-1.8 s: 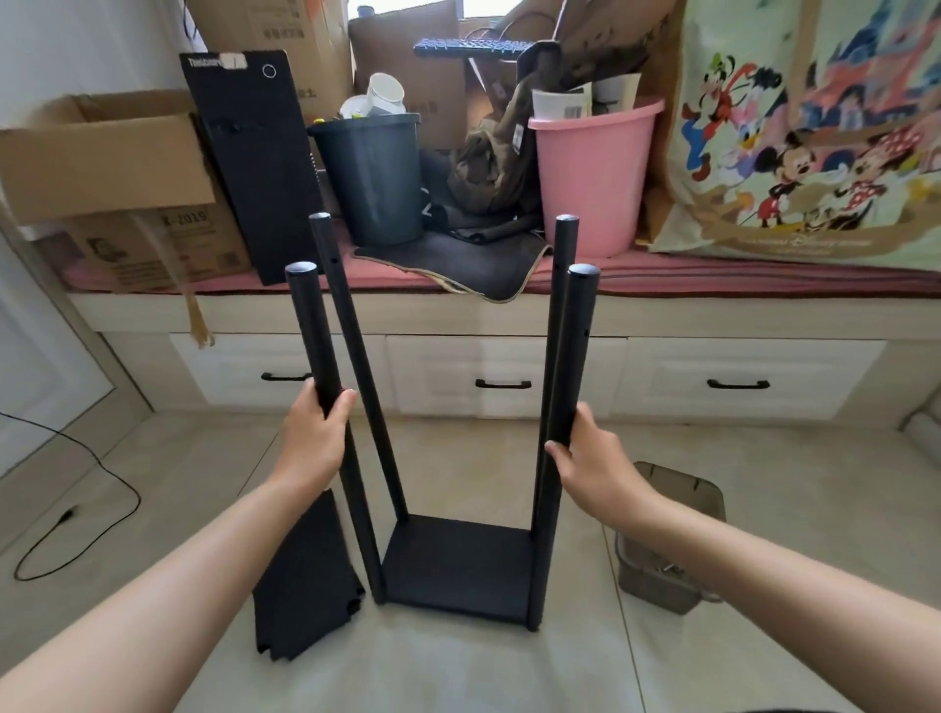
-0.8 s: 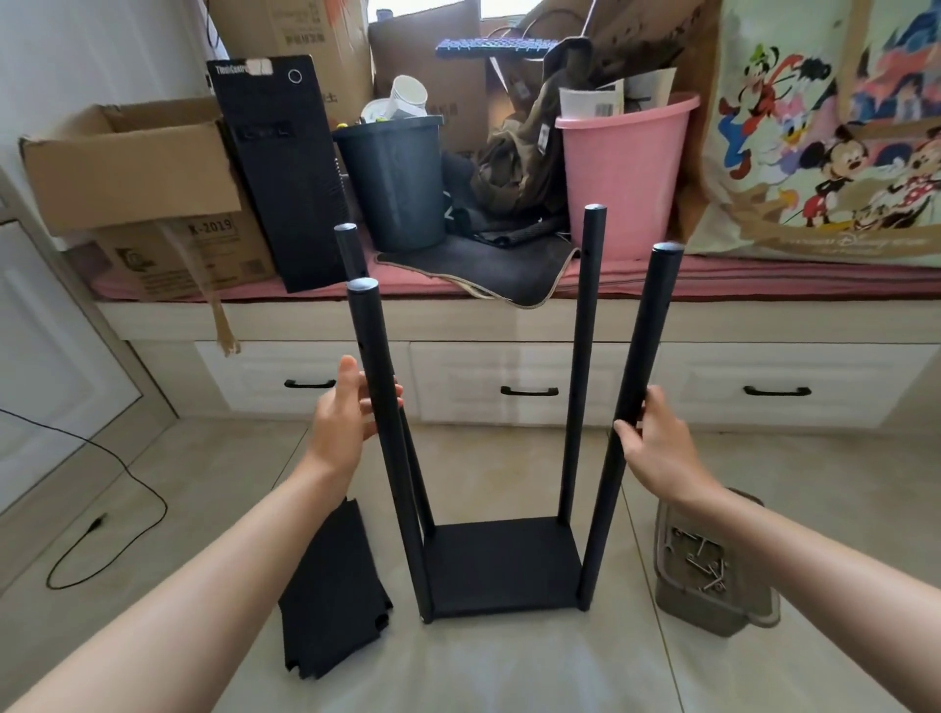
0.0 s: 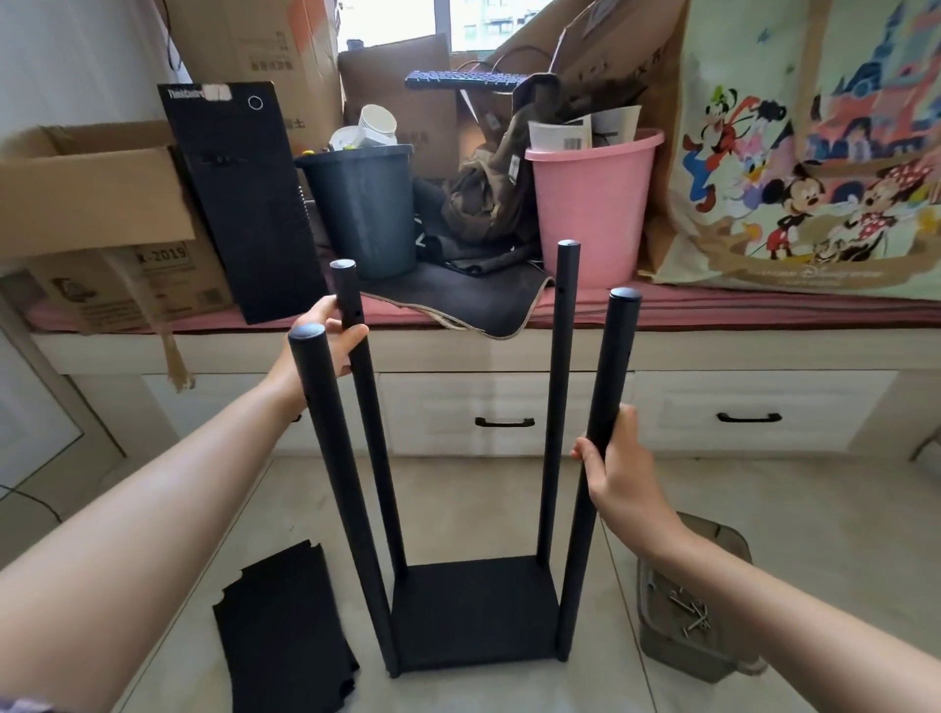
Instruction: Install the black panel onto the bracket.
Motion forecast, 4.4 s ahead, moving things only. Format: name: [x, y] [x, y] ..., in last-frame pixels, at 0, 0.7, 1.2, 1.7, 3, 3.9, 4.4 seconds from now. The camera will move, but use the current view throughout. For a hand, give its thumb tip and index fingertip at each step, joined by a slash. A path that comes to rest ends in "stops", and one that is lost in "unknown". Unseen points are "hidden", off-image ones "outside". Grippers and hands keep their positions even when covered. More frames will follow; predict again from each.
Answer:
black notched shelf panel: [284, 629] [284, 629] [284, 629] [279, 642] [277, 629] [192, 538] [346, 357]
left hand: [362, 329]/[360, 313] [338, 384]/[340, 369] [236, 575]/[248, 568] outside/[230, 703] [235, 682]/[248, 692] outside [85, 446]/[86, 408]
right hand: [579, 441]/[592, 427] [563, 475]/[584, 495] [437, 601]/[486, 571] [338, 665]/[355, 679] [298, 662]/[320, 634] [335, 508]/[306, 456] [539, 252]/[529, 268]

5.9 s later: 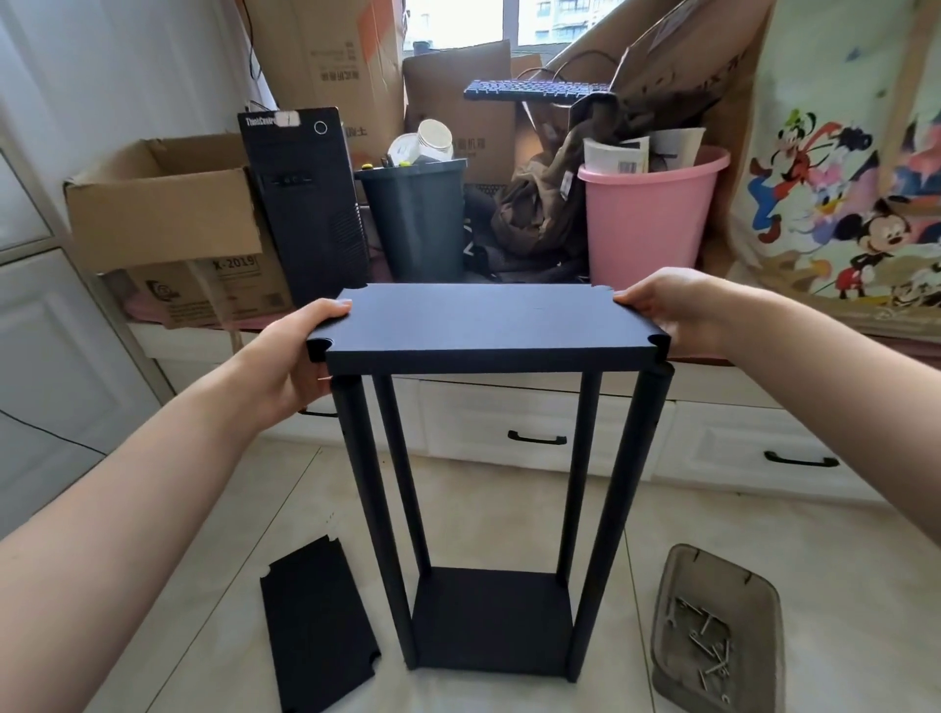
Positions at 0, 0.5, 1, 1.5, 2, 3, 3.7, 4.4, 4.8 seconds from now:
black notched shelf panel: [491, 323] [499, 330] [507, 324] [511, 332] [510, 341] [502, 416] [501, 435] [501, 455] [499, 465]
left hand: [351, 304]/[360, 314] [368, 314]/[371, 331] [367, 298]/[378, 337] [371, 314]/[393, 358] [379, 339]/[389, 359] [388, 403]/[399, 416] [400, 399]/[397, 387] [399, 421]/[401, 412] [401, 428]/[404, 418]
right hand: [618, 306]/[602, 311] [617, 310]/[608, 319] [618, 306]/[617, 319] [616, 304]/[620, 320] [617, 306]/[613, 318] [603, 376]/[597, 397] [599, 390]/[594, 413] [597, 412]/[592, 436] [598, 422]/[592, 447]

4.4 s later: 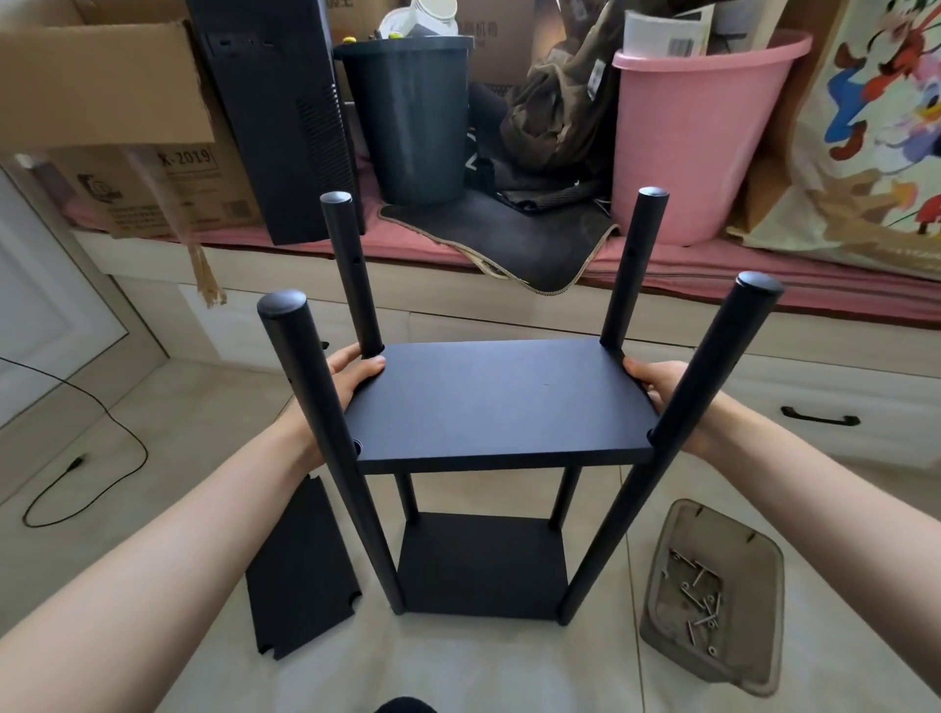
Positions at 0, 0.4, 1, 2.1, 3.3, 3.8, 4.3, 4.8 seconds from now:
black four-post bracket frame: [482, 565] [482, 565] [482, 565] [482, 565] [482, 565] [492, 579] [505, 587] [504, 582]
black notched shelf panel: [500, 401] [497, 412] [494, 419] [494, 448] [495, 462] [503, 450] [494, 444] [508, 446]
left hand: [380, 356]/[383, 345] [382, 364]/[386, 353] [382, 365]/[376, 345] [392, 397]/[376, 375] [383, 434]/[374, 410] [382, 517]/[367, 476] [503, 493]/[477, 471] [479, 483]/[441, 444]
right hand: [618, 355]/[610, 383] [618, 368]/[608, 396] [614, 384]/[601, 411] [608, 415]/[594, 437] [599, 438]/[587, 452] [610, 453]/[603, 448] [593, 466]/[584, 466] [573, 491]/[570, 486]

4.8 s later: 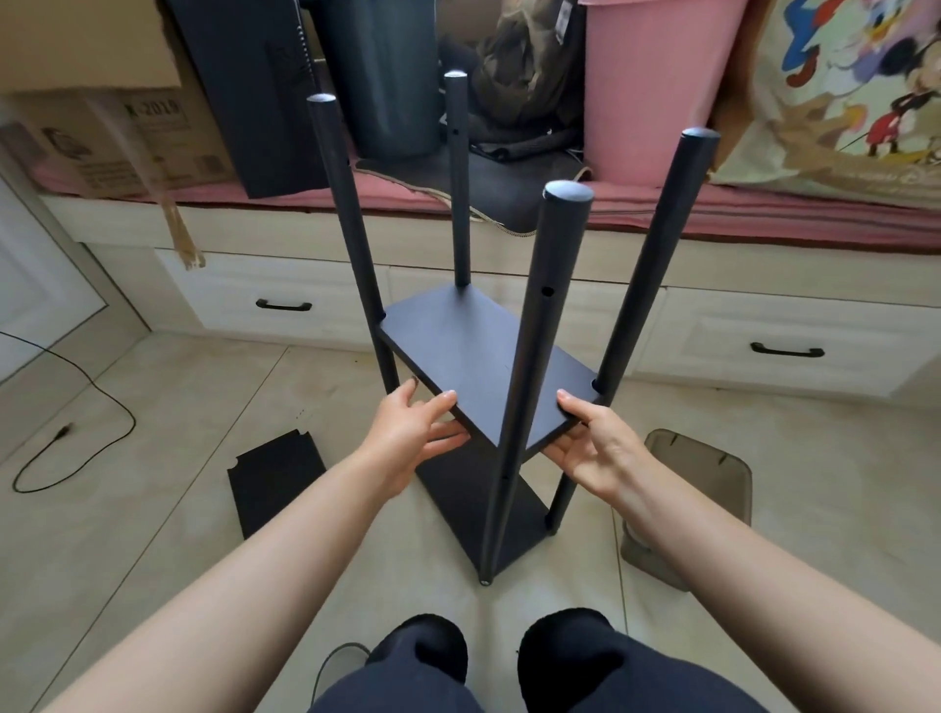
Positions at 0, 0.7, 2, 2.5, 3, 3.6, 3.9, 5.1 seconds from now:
black four-post bracket frame: [488, 500] [503, 513] [486, 505] [488, 499] [483, 497] [456, 493] [456, 493] [485, 496]
black notched shelf panel: [485, 363] [485, 364] [481, 367] [484, 360] [485, 358] [456, 358] [463, 360] [492, 364]
left hand: [458, 395]/[422, 369] [515, 483]/[518, 405] [479, 464]/[431, 380] [495, 439]/[473, 392] [475, 437]/[456, 385] [425, 434]/[428, 381] [418, 432]/[423, 377] [474, 478]/[480, 398]
right hand: [547, 399]/[546, 399] [549, 395]/[543, 396] [516, 406]/[516, 398] [542, 409]/[524, 421] [571, 368]/[560, 395] [507, 378]/[495, 385] [509, 385]/[501, 394] [502, 405]/[495, 409]

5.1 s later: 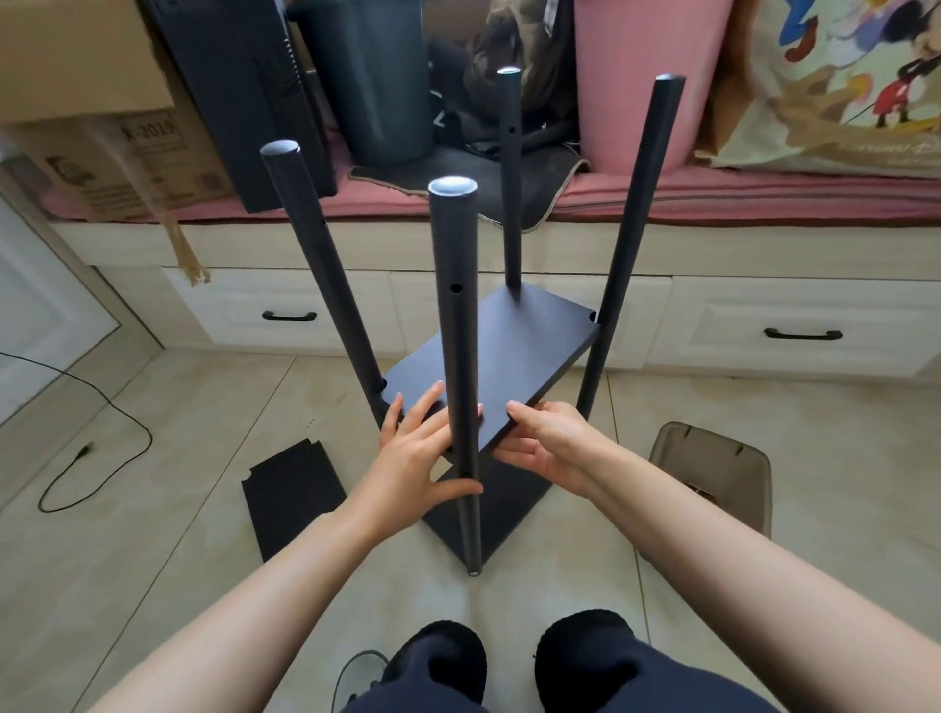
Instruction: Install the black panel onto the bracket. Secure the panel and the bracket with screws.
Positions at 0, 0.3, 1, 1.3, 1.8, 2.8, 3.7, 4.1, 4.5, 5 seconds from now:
black four-post bracket frame: [493, 498] [491, 493] [492, 486] [501, 473] [499, 472] [498, 475] [526, 474] [526, 479] [526, 483] [531, 476]
translucent plastic hardware tub: [710, 490] [710, 490] [710, 490] [710, 490] [710, 490] [710, 490] [711, 500] [689, 517] [633, 558] [628, 562]
left hand: [480, 482]/[481, 400] [472, 475]/[443, 409] [482, 465]/[458, 420] [480, 467]/[458, 421] [482, 464]/[459, 416] [486, 463]/[459, 409] [501, 464]/[480, 416] stops
right hand: [504, 406]/[498, 410] [498, 405]/[494, 406] [516, 402]/[509, 411] [610, 346]/[625, 340] [559, 345]/[590, 305] [521, 391]/[524, 379] [647, 526]/[654, 536] [632, 554]/[628, 552] [621, 606]/[580, 590] [623, 570]/[618, 554]

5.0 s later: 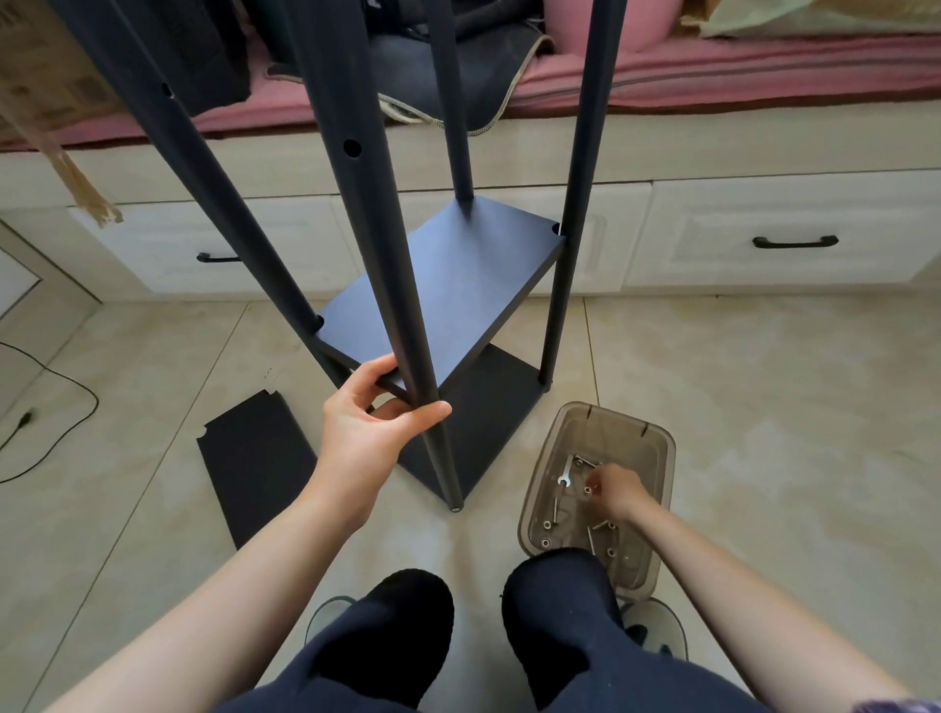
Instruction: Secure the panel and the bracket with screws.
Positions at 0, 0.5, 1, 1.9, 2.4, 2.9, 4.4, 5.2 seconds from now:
black four-post bracket frame: [478, 419] [484, 408] [486, 405] [469, 433] [419, 464] [401, 465] [429, 477] [429, 485]
black notched shelf panel: [445, 290] [450, 290] [450, 288] [436, 302] [369, 330] [377, 327] [407, 305] [409, 308]
silver screw: hidden hidden hidden [562, 424] [462, 299] [487, 328] [503, 426] [480, 424]
left hand: [449, 405]/[418, 358] [452, 408]/[423, 354] [455, 409]/[426, 355] [449, 418]/[415, 368] [444, 439]/[394, 388] [448, 439]/[401, 390] [435, 374]/[432, 364] [433, 374]/[432, 357]
right hand: [595, 502]/[591, 486] [549, 512]/[559, 511] [559, 510]/[557, 504] [554, 440]/[547, 447] [460, 326]/[440, 345] [433, 361]/[443, 354] [509, 431]/[493, 455] [477, 416]/[474, 448]

